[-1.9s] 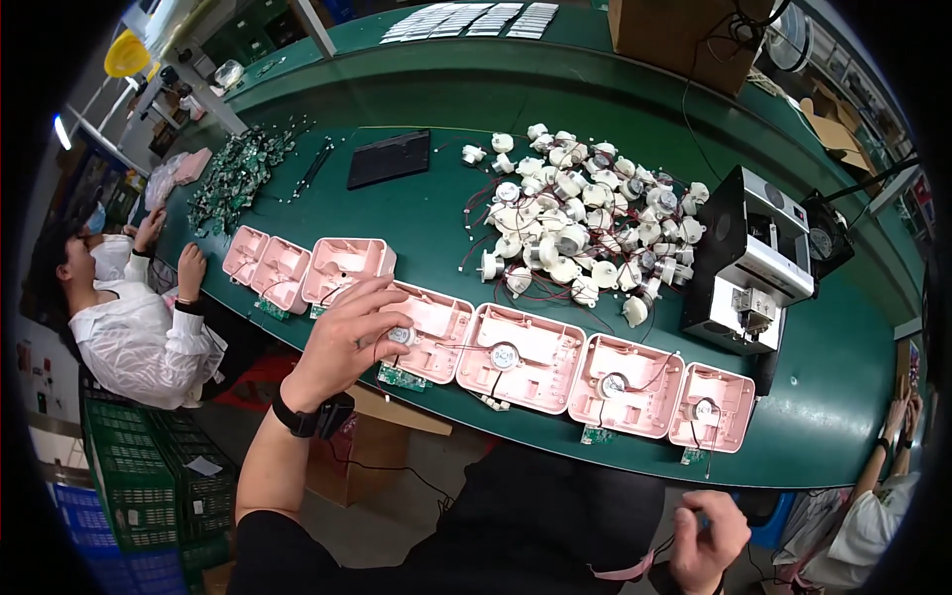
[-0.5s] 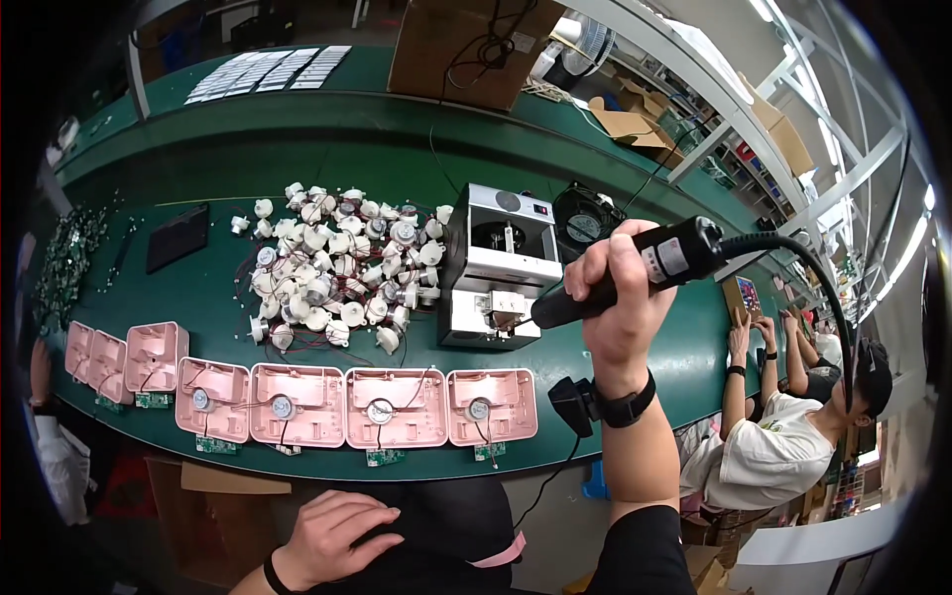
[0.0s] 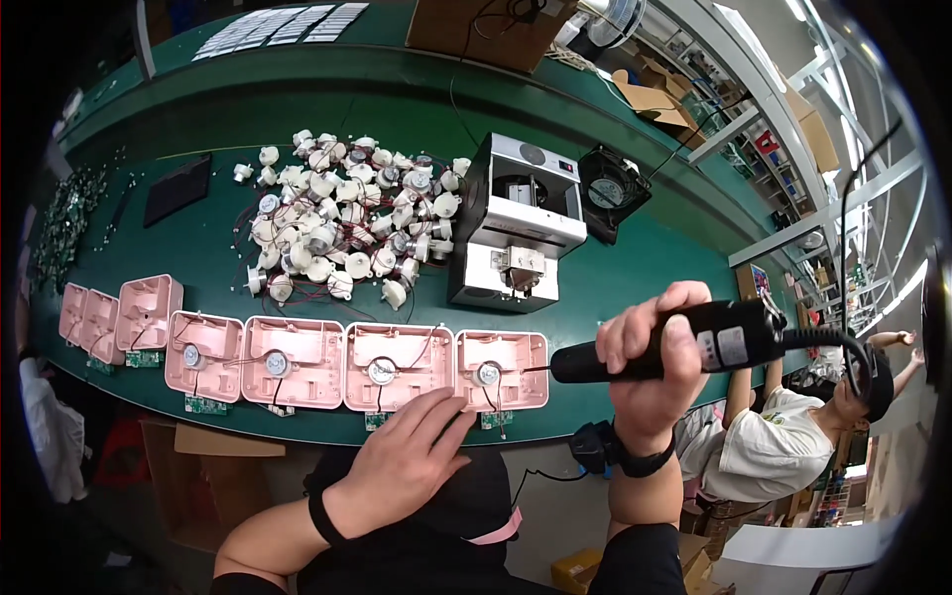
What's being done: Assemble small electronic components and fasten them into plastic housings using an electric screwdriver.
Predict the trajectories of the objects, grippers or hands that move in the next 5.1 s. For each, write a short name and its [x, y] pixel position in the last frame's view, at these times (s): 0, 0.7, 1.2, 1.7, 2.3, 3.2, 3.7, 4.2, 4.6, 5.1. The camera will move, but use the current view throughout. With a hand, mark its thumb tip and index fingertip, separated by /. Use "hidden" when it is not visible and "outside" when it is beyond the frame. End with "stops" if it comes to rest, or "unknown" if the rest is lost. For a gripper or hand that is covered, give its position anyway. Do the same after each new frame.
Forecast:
black electric screwdriver: [669, 342] [616, 374] [604, 367] [637, 249] [580, 375] [666, 272] [605, 357] [544, 389] [519, 383] [499, 370]
left hand: [460, 464]/[471, 422] [466, 418]/[486, 383] [461, 416]/[485, 380] [468, 417]/[485, 383] [469, 419]/[486, 385] [498, 412]/[519, 372] [366, 422]/[380, 359] [393, 407]/[396, 360] [399, 377]/[389, 360] [399, 378]/[387, 364]
right hand: [663, 315]/[663, 296] [580, 362]/[595, 334] [561, 357]/[580, 328] [639, 215]/[633, 211] [543, 373]/[560, 330] [663, 236]/[661, 226] [600, 333]/[607, 302] [497, 388]/[528, 337] [478, 384]/[500, 329] [430, 366]/[465, 324]

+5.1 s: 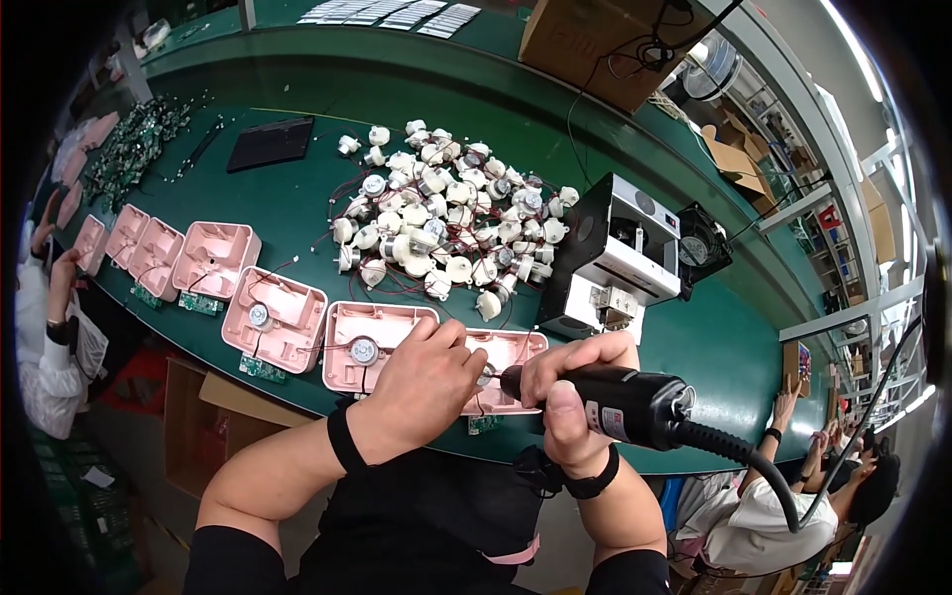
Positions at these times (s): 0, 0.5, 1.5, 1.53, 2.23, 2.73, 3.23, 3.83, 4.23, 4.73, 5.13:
black electric screwdriver: [607, 400] [744, 377] [628, 405] [622, 402] [584, 370] [729, 494] [677, 497] [692, 451] [709, 498] [717, 483] [715, 488]
pink plastic housing: [597, 402] [597, 402] [597, 402] [597, 402] [597, 402] [597, 402] [597, 402] [597, 402] [597, 402] [689, 436] [679, 435]
pink plastic housing: [498, 370] [527, 384] [505, 395] [505, 395] [508, 394] [574, 405] [574, 405] [574, 405] [581, 398] [606, 413] [601, 408]
pink plastic housing: [376, 345] [376, 345] [399, 359] [399, 360] [389, 351] [427, 372] [433, 369] [416, 358] [404, 357] stops
left hand: [477, 385]/[469, 369] [494, 391]/[494, 366] [422, 419]/[458, 329] [435, 424]/[471, 333] [474, 406]/[507, 332] [489, 425]/[520, 342] [437, 409]/[463, 316] [420, 407]/[461, 325] [513, 443]/[550, 366] [542, 448]/[577, 372] [310, 394]/[338, 298]
right hand: [548, 384]/[579, 351] [740, 345]/[747, 326] [601, 392]/[622, 349] [582, 387]/[612, 345] [527, 354]/[562, 329] [748, 491]/[748, 461] [663, 494]/[686, 457] [681, 441]/[695, 417] [729, 498]/[726, 471] [734, 476]/[737, 458] [741, 496]/[742, 462]

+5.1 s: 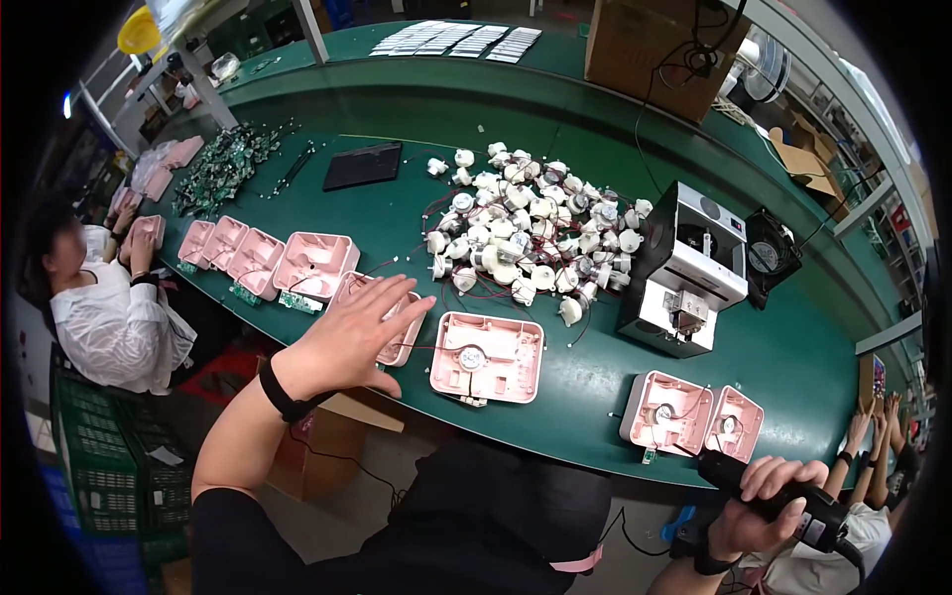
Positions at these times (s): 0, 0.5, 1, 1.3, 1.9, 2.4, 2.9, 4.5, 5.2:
black electric screwdriver: [773, 498] [789, 415] [790, 295] [789, 293] [710, 393] [684, 390] [788, 293] hidden [808, 307]
pink plastic housing: [486, 357] [496, 358] [586, 384] [642, 403] stops
pink plastic housing: [378, 318] [396, 341] [484, 361] [491, 355] stops
left hand: [398, 387]/[431, 301] [430, 406]/[463, 324] [519, 422]/[555, 348] [534, 426]/[580, 358] [544, 425]/[582, 389] [548, 427]/[581, 389] [558, 428]/[572, 342] [507, 373]/[483, 325] [466, 364]/[454, 306]
right hand: [797, 507]/[802, 472] [814, 401]/[814, 368] [791, 255]/[786, 252] [785, 253]/[781, 252] [689, 378]/[703, 350] [652, 371]/[676, 349] [794, 256]/[791, 256] [751, 414]/[739, 380] [808, 268]/[804, 267]

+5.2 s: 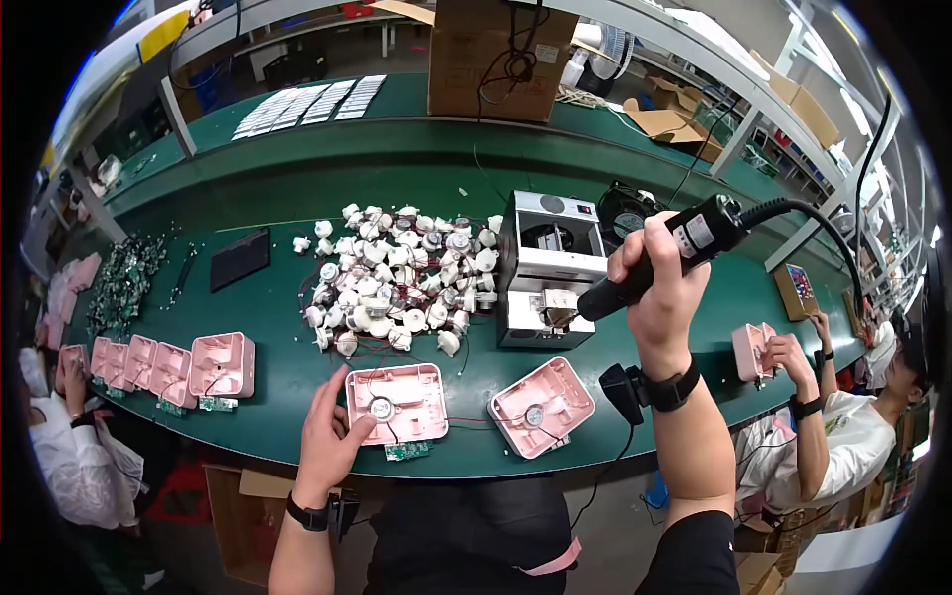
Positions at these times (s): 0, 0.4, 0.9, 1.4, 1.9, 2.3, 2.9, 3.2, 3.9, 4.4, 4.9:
black electric screwdriver: [665, 257] [631, 312] [468, 362] [451, 355] [653, 434] [711, 500] [668, 256] [622, 245] [374, 390] [399, 369] [402, 431]
pink plastic housing: [396, 405] [419, 406] [416, 406] [414, 409] [412, 408] [412, 408] [412, 408] [412, 408] [396, 406] [386, 401] [339, 442]
left hand: [368, 422]/[341, 373] [401, 423]/[368, 368] [405, 420]/[372, 365] [407, 420]/[373, 364] [327, 467]/[310, 438] outside/[376, 593] [362, 587]/[355, 572] [338, 474]/[321, 438] [411, 420]/[374, 368] [418, 414]/[378, 361] [427, 489]/[401, 439]
right hand: [652, 221]/[649, 222] [624, 278]/[618, 266] [401, 379]/[424, 336] [394, 364]/[413, 339] [737, 411]/[706, 368] [768, 475]/[747, 448] [661, 218]/[653, 213] [614, 213]/[612, 215] [330, 404]/[367, 353] [354, 378]/[379, 341] [338, 463]/[353, 415]

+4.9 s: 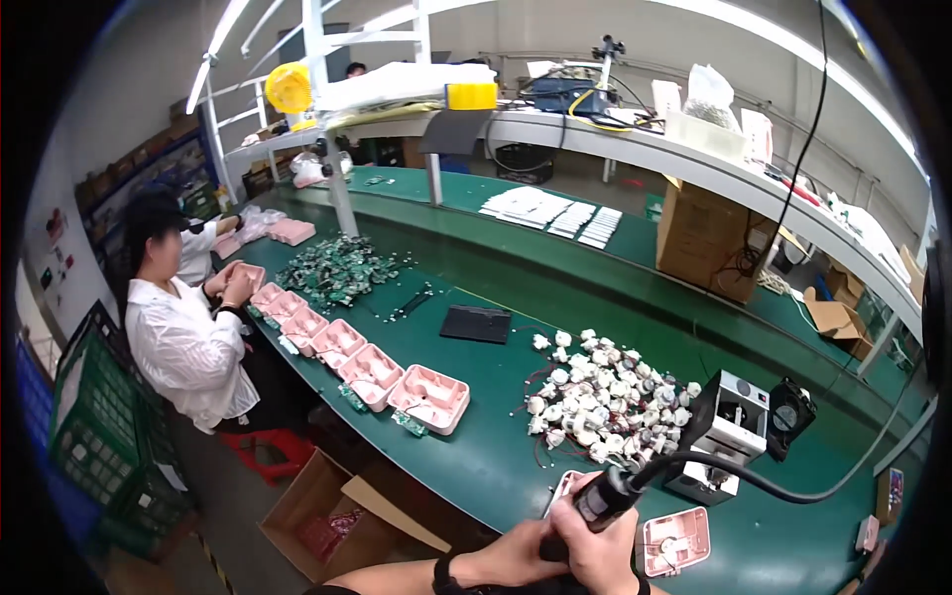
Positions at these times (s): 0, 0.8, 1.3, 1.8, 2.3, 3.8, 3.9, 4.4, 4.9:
black electric screwdriver: [598, 504] [483, 427] [481, 418] [472, 405] [477, 409] [728, 538] [733, 535] [717, 545] [650, 530]
pink plastic housing: [675, 541] [675, 541] [687, 522] [771, 541] [833, 519] hidden hidden hidden hidden
pink plastic housing: [568, 491] [578, 502] [605, 535] [718, 535] [804, 510] [812, 501] stops
pink plastic housing: [430, 399] [430, 399] [430, 399] [430, 399] [430, 399] [430, 399] [430, 399] [430, 399] [471, 442]
pink plastic housing: [372, 375] [372, 375] [372, 375] [372, 375] [372, 375] [372, 375] [372, 375] [372, 375] [416, 398]
pink plastic housing: [338, 344] [338, 344] [338, 344] [338, 344] [338, 344] [338, 344] [338, 344] [340, 340] [366, 367]
left hand: [573, 558]/[574, 514] [497, 472]/[493, 467] [493, 463]/[490, 459] [483, 460]/[483, 456] [488, 457]/[485, 457] [382, 396]/[373, 389] [381, 390]/[370, 382] [365, 368]/[347, 351] [387, 395]/[377, 381]
right hand: [566, 503]/[584, 478] [617, 519]/[619, 524] [644, 536]/[659, 539] [745, 546]/[748, 546] [828, 516]/[832, 514] [728, 533]/[740, 514] [732, 534]/[744, 515] [728, 538]/[733, 521] [643, 531]/[662, 507]

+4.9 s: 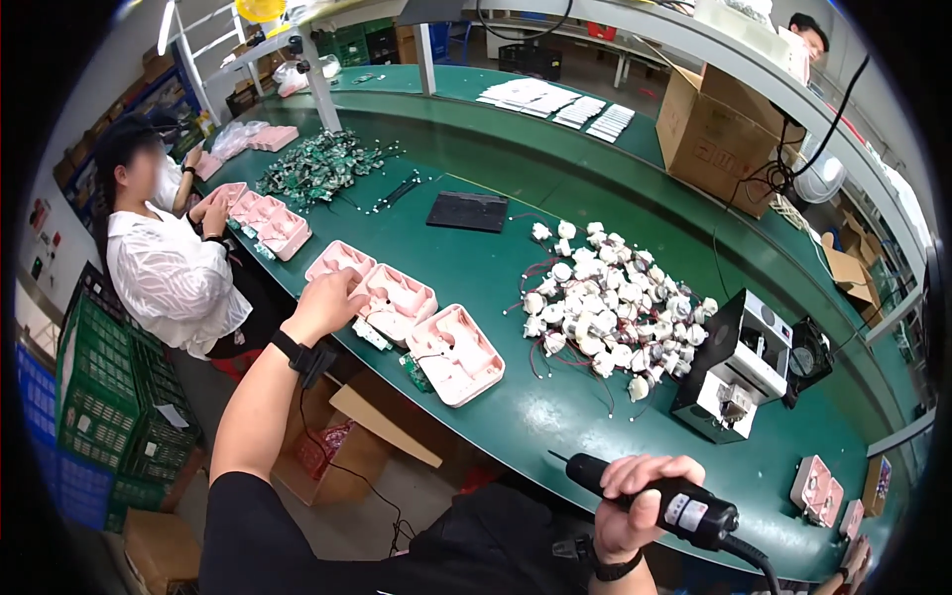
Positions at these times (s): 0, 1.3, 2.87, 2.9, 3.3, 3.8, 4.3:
black electric screwdriver: [654, 497] [779, 529] [839, 393] [836, 383] [819, 412] [741, 496] [745, 545]
pink plastic housing: [455, 354] [681, 474] stops
pink plastic housing: [394, 302] [607, 444] stops
pink plastic housing: [339, 269] [537, 397] stops
small white motor with wires: hidden hidden [565, 345] [560, 365] [585, 474] [681, 512] [647, 565]
left hand: [364, 300]/[355, 284] [540, 354]/[539, 334] [562, 330]/[574, 310] [555, 354]/[570, 334] [579, 468]/[598, 459] [668, 527]/[698, 497] [636, 581]/[655, 560]
right hand: [647, 499]/[672, 468] [783, 512]/[796, 502] [839, 364]/[838, 364] [833, 353]/[832, 355] [821, 382]/[817, 384] [703, 516]/[731, 480] [701, 557]/[728, 524]

